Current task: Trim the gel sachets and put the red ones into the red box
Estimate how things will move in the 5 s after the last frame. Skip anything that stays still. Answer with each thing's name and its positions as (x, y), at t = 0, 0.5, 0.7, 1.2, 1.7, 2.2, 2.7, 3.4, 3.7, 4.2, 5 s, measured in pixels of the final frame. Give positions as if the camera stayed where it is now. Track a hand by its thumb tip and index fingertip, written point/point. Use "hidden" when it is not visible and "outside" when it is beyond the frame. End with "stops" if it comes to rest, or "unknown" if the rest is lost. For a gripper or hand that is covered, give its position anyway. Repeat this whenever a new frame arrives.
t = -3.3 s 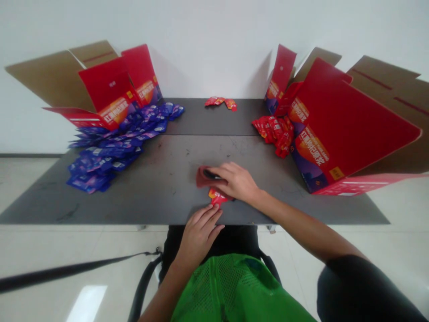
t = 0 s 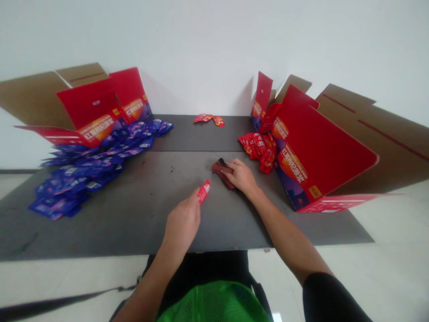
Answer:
black tool wrapped in reddish-brown cloth: (224, 172) (220, 170) (221, 170) (219, 172) (221, 174) (221, 174) (223, 173) (238, 177) (232, 177) (219, 173) (190, 205)
red gel sachet: (203, 191) (260, 154) (268, 149) (275, 154) (269, 160) hidden hidden hidden hidden hidden hidden
red gel sachet: (219, 122) (219, 122) (219, 122) (219, 122) (219, 122) (219, 121) (219, 126) (209, 173) (206, 198) (204, 203) (204, 215)
left hand: (199, 200)/(200, 189) (254, 149)/(252, 143) (266, 150)/(264, 142) (276, 158)/(276, 148) (229, 133)/(228, 135) (225, 131)/(221, 123) (225, 131)/(223, 131) (215, 188)/(217, 183) (209, 231)/(211, 213) (210, 251)/(211, 230) (210, 251)/(208, 231)
right hand: (224, 169)/(221, 163) (223, 172)/(222, 167) (220, 174)/(216, 169) (221, 175)/(218, 166) (222, 174)/(219, 166) (223, 179)/(219, 169) (225, 177)/(221, 171) (235, 176)/(234, 175) (229, 174)/(227, 171) (217, 173)/(215, 165) (194, 205)/(189, 196)

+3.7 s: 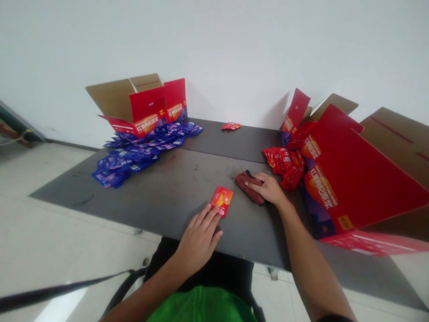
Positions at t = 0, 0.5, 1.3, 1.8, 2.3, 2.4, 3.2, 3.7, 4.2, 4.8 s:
black tool wrapped in reddish-brown cloth: (250, 186) (239, 180) (206, 203) (208, 199) (209, 201) (215, 186) (202, 206) (203, 202) (217, 180) (222, 177)
red gel sachet: (222, 200) (218, 204) (214, 215) (213, 214) (213, 214) (216, 207) (221, 194) (213, 220) (218, 205) (218, 204)
left hand: (220, 232)/(224, 215) (217, 252)/(221, 231) (217, 251)/(219, 232) stops
right hand: (248, 183)/(246, 179) (237, 179)/(236, 172) (210, 204)/(207, 195) (211, 202)/(208, 193) (210, 203)/(208, 195) (216, 191)/(214, 183) (208, 205)/(204, 195) (208, 203)/(205, 194) (216, 188)/(214, 178) (223, 181)/(222, 173)

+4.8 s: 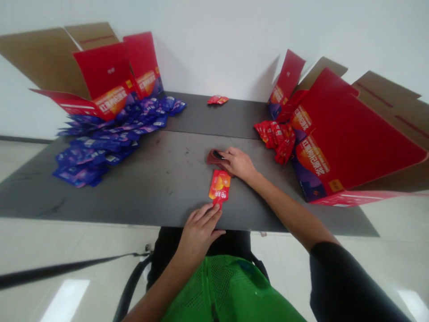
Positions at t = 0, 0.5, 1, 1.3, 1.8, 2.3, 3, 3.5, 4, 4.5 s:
black tool wrapped in reddish-brown cloth: (219, 158) (237, 154) (237, 154) (236, 155) (210, 175) (213, 175) (209, 182) (237, 158) (241, 163) (243, 164)
red gel sachet: (220, 186) (223, 183) (223, 183) (224, 189) (216, 195) (216, 196) (214, 199) (222, 190) (226, 189) (231, 166)
left hand: (225, 231)/(223, 213) (237, 202)/(225, 183) (214, 185)/(211, 171) (220, 210)/(219, 196) (215, 231)/(218, 215) (214, 229)/(218, 215) (215, 230)/(219, 215) (217, 229)/(218, 213) (230, 203)/(224, 185) (227, 163)/(225, 156)
right hand: (220, 162)/(217, 154) (238, 152)/(236, 145) (238, 153)/(236, 144) (237, 155)/(234, 145) (213, 181)/(209, 172) (216, 182)/(212, 171) (211, 188)/(207, 178) (237, 157)/(236, 149) (242, 159)/(240, 152) (241, 162)/(239, 155)

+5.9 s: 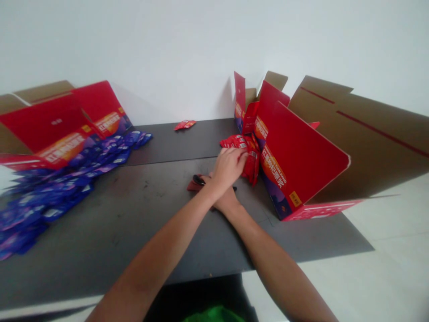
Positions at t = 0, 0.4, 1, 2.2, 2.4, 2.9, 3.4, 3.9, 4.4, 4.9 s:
black tool wrapped in reddish-brown cloth: (197, 183) (194, 185) (196, 186) (212, 177) (205, 182) (176, 205) (177, 196) (169, 200) (169, 201) (172, 198)
red gel sachet: (180, 126) (180, 126) (180, 126) (178, 199) (175, 226) (173, 231) stops
left hand: (245, 153)/(245, 154) (196, 140)/(195, 141) (187, 131)/(183, 125) (192, 230)/(189, 215) (186, 287)/(180, 250) (165, 287)/(172, 263) stops
right hand: (202, 187)/(200, 180) (196, 188)/(193, 178) (198, 191)/(192, 179) (210, 175)/(212, 166) (205, 181)/(206, 171) (179, 208)/(175, 195) (174, 203)/(173, 193) (167, 210)/(166, 198) (168, 209)/(165, 197) (172, 207)/(169, 196)

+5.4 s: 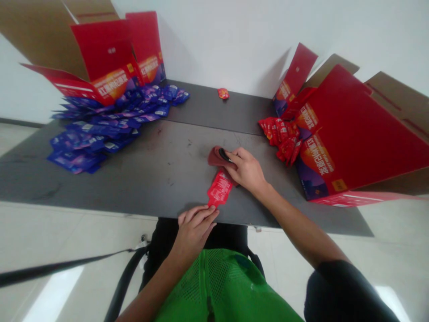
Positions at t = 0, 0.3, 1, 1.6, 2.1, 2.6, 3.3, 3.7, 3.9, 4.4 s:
black tool wrapped in reddish-brown cloth: (223, 159) (214, 173) (242, 159) (244, 170) (240, 153) (238, 155) (234, 157) (239, 158) (235, 156) (232, 154)
red gel sachet: (221, 188) (218, 192) (228, 180) (277, 140) (293, 136) (294, 141) (291, 148) hidden hidden hidden
left hand: (214, 222)/(219, 210) (214, 223)/(219, 211) (233, 190)/(229, 175) (274, 131)/(273, 121) (292, 135)/(297, 129) (293, 144)/(297, 133) (291, 148)/(293, 139) (266, 102)/(264, 106) (240, 104)/(238, 104) (231, 99)/(228, 94)
right hand: (223, 166)/(219, 156) (216, 178)/(212, 168) (243, 157)/(240, 149) (244, 158)/(242, 155) (243, 158)/(239, 153) (238, 160)/(236, 151) (237, 161)/(236, 150) (238, 159)/(237, 151) (236, 158)/(234, 149) (233, 161)/(230, 148)

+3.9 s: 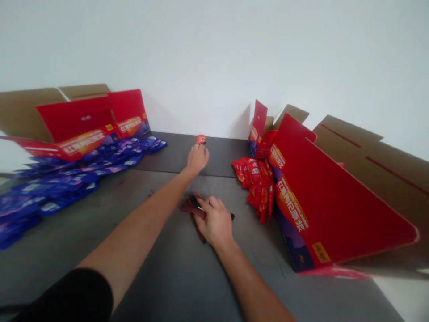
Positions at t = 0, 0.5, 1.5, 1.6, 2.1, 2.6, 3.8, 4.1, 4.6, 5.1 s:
black tool wrapped in reddish-brown cloth: (196, 208) (195, 206) (214, 199) (216, 200) (207, 209) (189, 215) (154, 250) (164, 241) (139, 278) (193, 205)
red gel sachet: (201, 140) (201, 139) (194, 172) (192, 184) (174, 254) (176, 259) (175, 273) (175, 270) (175, 245) (177, 265)
left hand: (206, 151)/(206, 151) (205, 145)/(203, 141) (192, 180)/(195, 178) (191, 195)/(194, 192) outside/(175, 282) outside/(180, 306) outside/(176, 310) outside/(176, 309) outside/(175, 311) outside/(169, 306)
right hand: (197, 212)/(195, 200) (195, 216)/(191, 199) (216, 197)/(215, 188) (219, 196)/(220, 186) (209, 208)/(209, 194) (191, 220)/(188, 206) (159, 257)/(153, 239) (165, 251)/(161, 235) (149, 276)/(145, 257) (193, 204)/(193, 192)

